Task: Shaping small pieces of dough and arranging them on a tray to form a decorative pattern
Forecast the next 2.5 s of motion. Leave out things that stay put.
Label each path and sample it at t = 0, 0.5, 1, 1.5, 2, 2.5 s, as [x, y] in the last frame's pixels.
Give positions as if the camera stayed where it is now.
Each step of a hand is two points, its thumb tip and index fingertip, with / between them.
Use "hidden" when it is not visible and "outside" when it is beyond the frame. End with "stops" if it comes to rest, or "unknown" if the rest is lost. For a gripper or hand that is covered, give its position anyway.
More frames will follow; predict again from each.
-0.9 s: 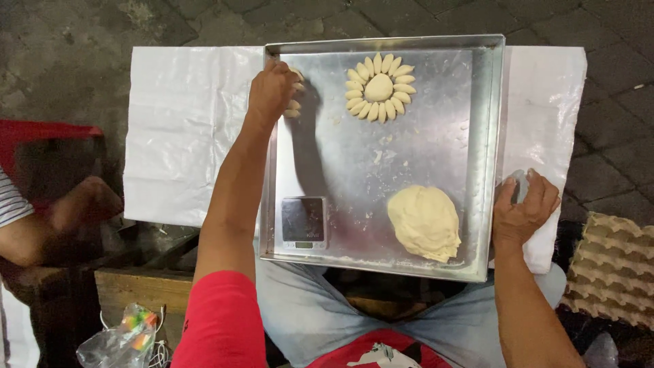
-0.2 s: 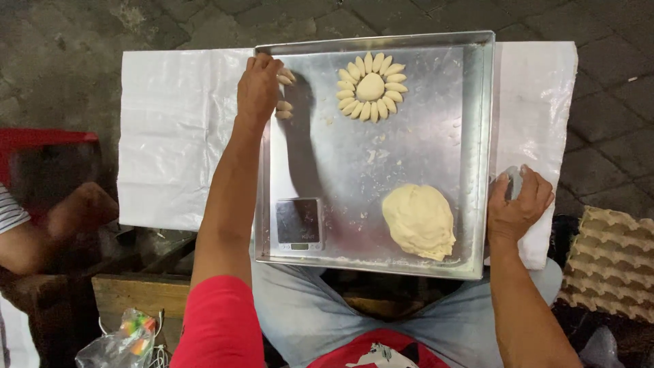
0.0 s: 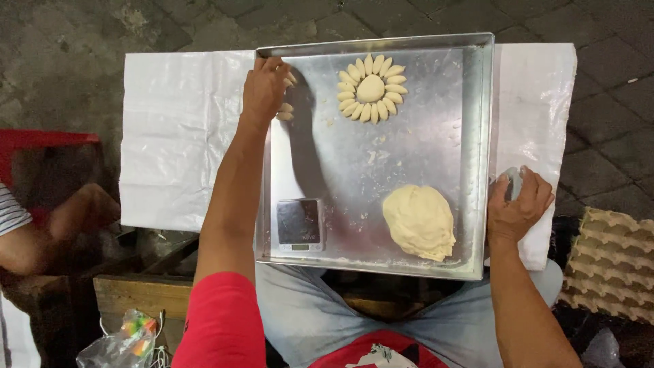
small petal-shaped dough piece: [285, 107] [285, 107] [281, 92] stops
left hand: [282, 80]/[286, 79] [284, 111]/[283, 108] [276, 101]/[284, 92] [287, 117]/[285, 88] [276, 116]/[277, 93] [278, 102]/[283, 98]

